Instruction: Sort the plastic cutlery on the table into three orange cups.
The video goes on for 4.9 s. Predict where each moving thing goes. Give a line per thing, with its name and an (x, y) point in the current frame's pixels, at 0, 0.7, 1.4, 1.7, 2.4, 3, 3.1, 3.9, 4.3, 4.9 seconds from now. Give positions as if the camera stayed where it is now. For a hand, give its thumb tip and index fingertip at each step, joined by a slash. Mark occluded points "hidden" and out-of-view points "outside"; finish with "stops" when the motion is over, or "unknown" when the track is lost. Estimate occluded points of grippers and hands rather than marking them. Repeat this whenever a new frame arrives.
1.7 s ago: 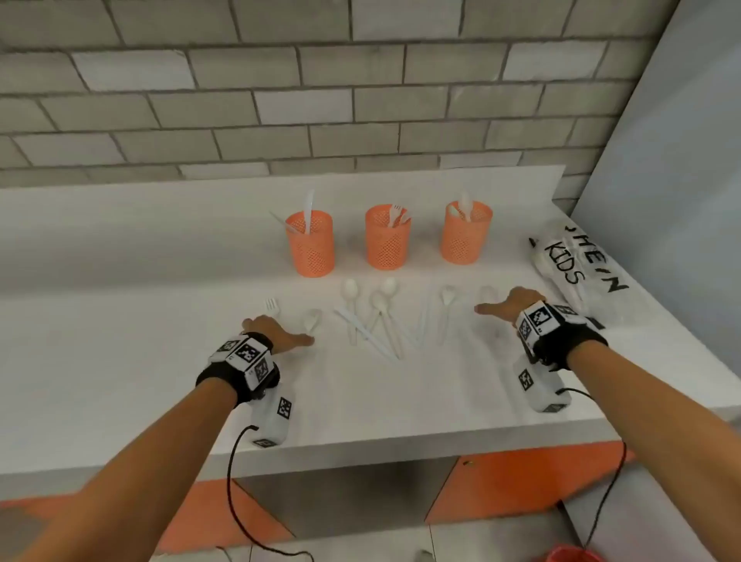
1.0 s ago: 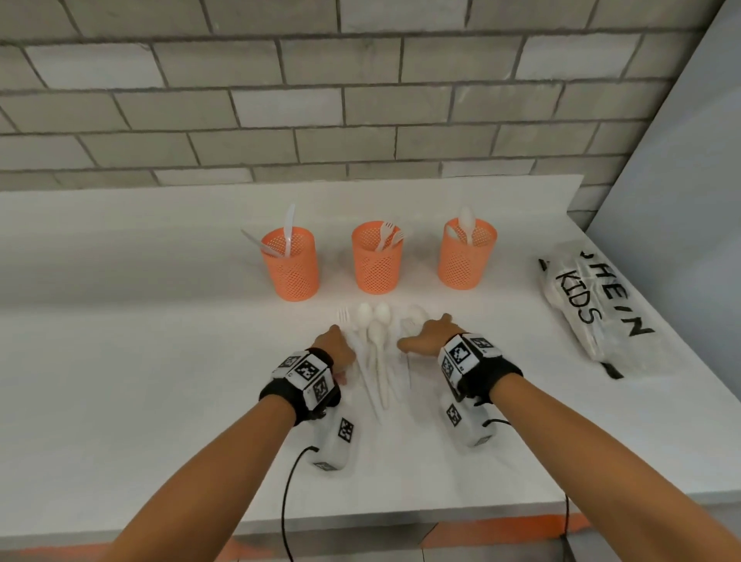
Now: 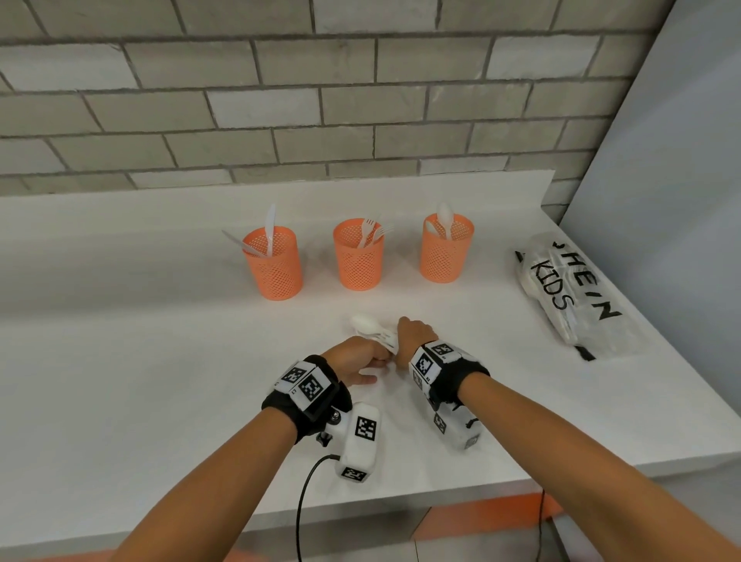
bunch of white plastic cutlery: (377, 334) (370, 337) (410, 246) (420, 255) (430, 256) (429, 259) (426, 260) (399, 284) (377, 306) (377, 305)
left hand: (385, 356)/(397, 354) (379, 363)/(389, 359) (373, 318)/(411, 338) (393, 299)/(416, 302) (398, 289)/(420, 291) (401, 295)/(421, 293) (406, 284)/(433, 283) (360, 279)/(371, 277) (356, 253)/(355, 258) (313, 200)/(315, 211)
right hand: (396, 357)/(405, 333) (381, 356)/(394, 334) (390, 260)/(394, 241) (394, 268)/(401, 258) (401, 264)/(412, 251) (402, 273)/(407, 269) (399, 275)/(407, 261) (374, 275)/(379, 283) (350, 301)/(358, 306) (352, 320)/(363, 322)

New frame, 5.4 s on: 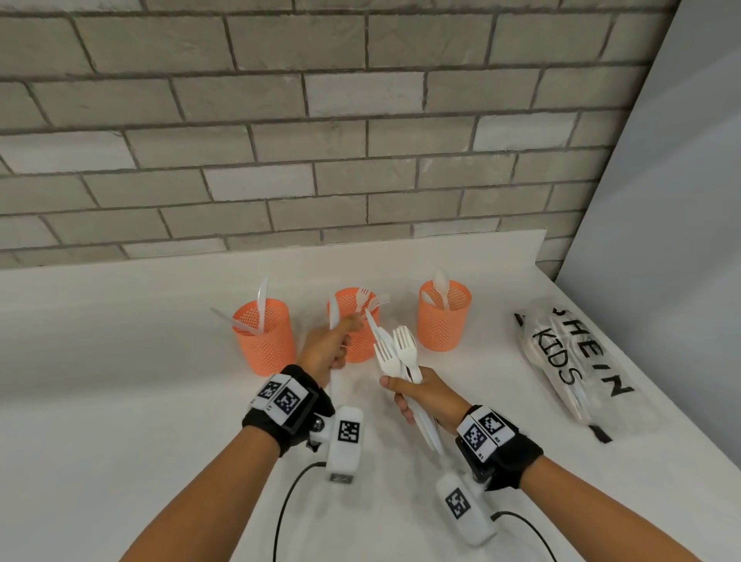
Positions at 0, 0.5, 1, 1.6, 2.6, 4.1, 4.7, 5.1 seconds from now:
bunch of white plastic cutlery: (406, 380) (417, 375) (434, 381) (421, 378) (418, 367) (411, 379) (416, 379) (428, 378)
white plastic knives: (335, 336) (352, 318) (338, 317) (357, 314) (243, 249) (270, 305) stops
white plastic forks: hidden hidden hidden hidden hidden (381, 366) (388, 358) (364, 359)
left hand: (361, 318)/(359, 328) (362, 302)/(375, 316) (324, 286)/(336, 291) (375, 315)/(378, 319) (249, 242)/(253, 249) (373, 348)/(375, 354) (397, 349)/(398, 358) (359, 359)/(372, 356)
right hand: (379, 380)/(390, 384) (391, 375)/(399, 377) (404, 378)/(412, 381) (396, 378)/(403, 381) (389, 365)/(405, 370) (391, 369)/(383, 376) (397, 363)/(387, 371) (404, 366)/(389, 366)

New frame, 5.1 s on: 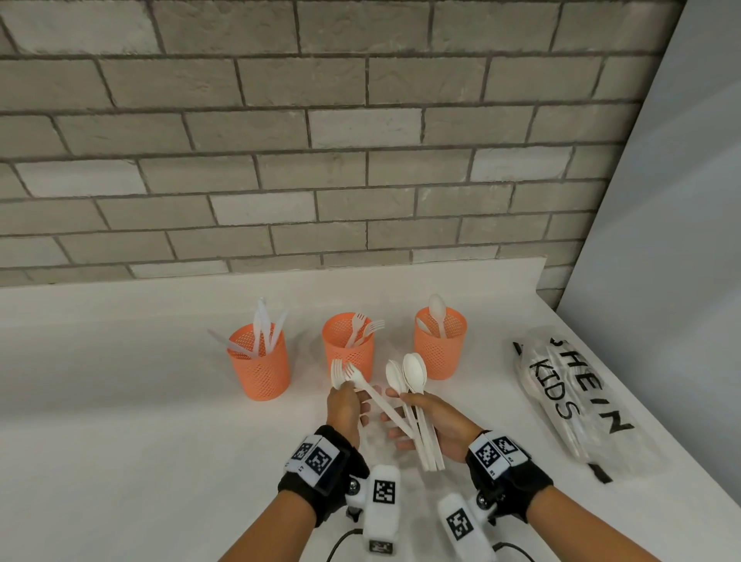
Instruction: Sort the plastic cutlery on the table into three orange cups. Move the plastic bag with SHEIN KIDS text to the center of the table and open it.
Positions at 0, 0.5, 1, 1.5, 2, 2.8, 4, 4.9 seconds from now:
bunch of white plastic cutlery: (419, 408) (418, 405) (424, 407) (443, 384) (484, 331) hidden hidden hidden
white plastic forks: (357, 386) (360, 382) (361, 381) (337, 274) (350, 308) (361, 317) hidden hidden
left hand: (351, 386)/(365, 382) (389, 376)/(382, 385) (376, 380)/(382, 384) (352, 260)/(348, 259) (356, 300)/(350, 292) (357, 315)/(344, 292) unknown
right hand: (395, 395)/(381, 394) (389, 397)/(393, 398) (399, 389)/(387, 395) (431, 361)/(415, 372) (458, 325)/(467, 338) (426, 293)/(441, 276) unknown

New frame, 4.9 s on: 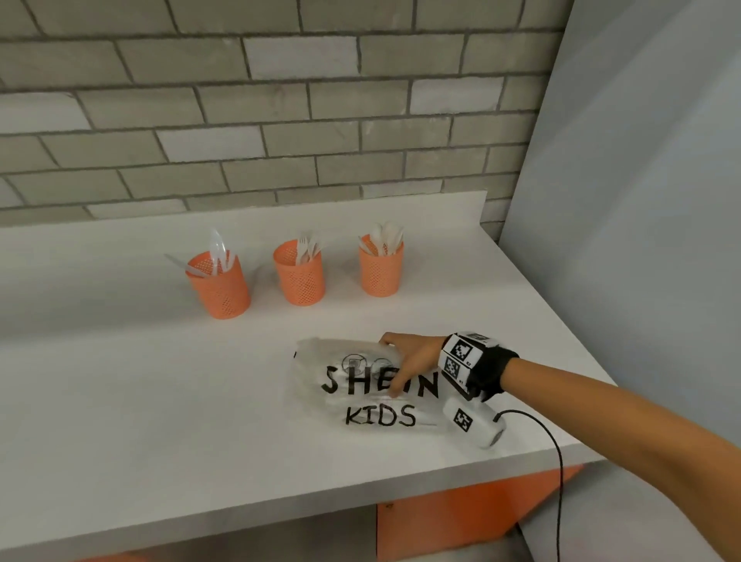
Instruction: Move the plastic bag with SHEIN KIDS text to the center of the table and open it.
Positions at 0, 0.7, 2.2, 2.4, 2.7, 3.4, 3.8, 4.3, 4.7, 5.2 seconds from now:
clear SHEIN KIDS plastic bag: hidden hidden hidden hidden (314, 320) (296, 318) (298, 313) (307, 301) (305, 305) (321, 312)

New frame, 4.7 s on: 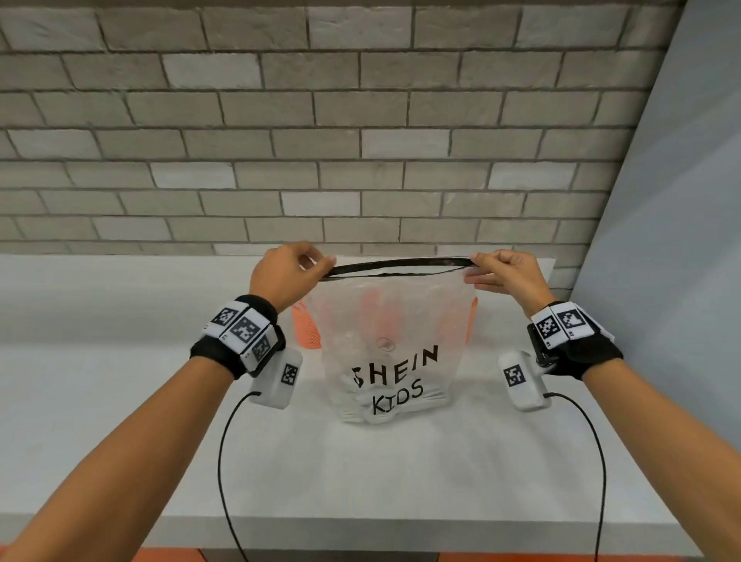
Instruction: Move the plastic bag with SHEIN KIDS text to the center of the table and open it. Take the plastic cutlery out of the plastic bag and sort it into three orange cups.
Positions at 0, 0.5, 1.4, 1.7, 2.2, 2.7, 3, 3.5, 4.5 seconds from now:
clear SHEIN KIDS plastic bag: (394, 342) (403, 352) (401, 392) (396, 390) (401, 391) (401, 400) (401, 402) (400, 386) (393, 386)
large bunch of white plastic cutlery: hidden hidden hidden hidden hidden hidden hidden (398, 378) (380, 381)
left hand: (333, 257)/(323, 262) (386, 300)/(357, 279) (366, 381)/(371, 385) (348, 361)/(362, 383) (376, 357)/(380, 378) (358, 373)/(359, 384) (373, 379)/(373, 376) (346, 388)/(360, 352) (345, 383)/(366, 342)
right hand: (470, 254)/(474, 263) (446, 312)/(449, 316) (450, 358)/(444, 357) (441, 362)/(438, 359) (443, 350)/(437, 363) (433, 387)/(437, 378) (428, 392)/(433, 391) (464, 380)/(445, 359) (393, 411)/(396, 375)

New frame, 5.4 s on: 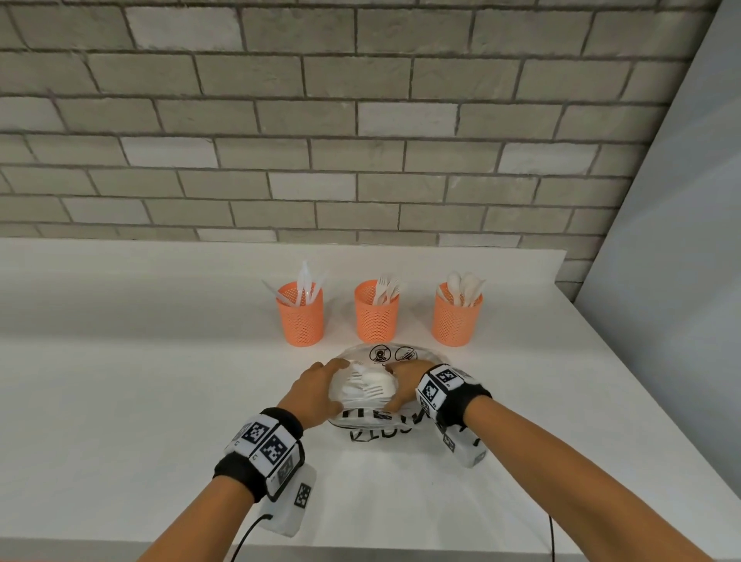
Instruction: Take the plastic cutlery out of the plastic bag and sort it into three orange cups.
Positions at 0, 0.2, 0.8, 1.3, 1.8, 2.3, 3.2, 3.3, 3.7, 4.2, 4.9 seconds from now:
clear SHEIN KIDS plastic bag: (382, 396) (381, 399) (375, 400) (372, 397) (369, 397) (358, 405) (384, 415) stops
large bunch of white plastic cutlery: (366, 386) (367, 384) (361, 387) (361, 376) (354, 379) (354, 332) (421, 254) (420, 248) (423, 246) (421, 256) (424, 263)
left hand: (340, 403)/(347, 359) (339, 405)/(347, 361) (335, 403)/(338, 360) (328, 396)/(331, 360) (327, 395)/(326, 357) (334, 406)/(333, 366) (366, 299)/(389, 319) (375, 291)/(400, 306) (411, 278)/(428, 274) (404, 282)/(420, 270) (387, 276)/(396, 272)
right hand: (384, 411)/(387, 376) (378, 408)/(389, 366) (379, 416)/(378, 381) (375, 409)/(372, 382) (365, 399)/(362, 384) (355, 365)/(354, 349) (404, 259)/(404, 260) (402, 253)/(402, 255) (399, 260)/(413, 242) (393, 267)/(410, 258) (405, 284)/(403, 279)

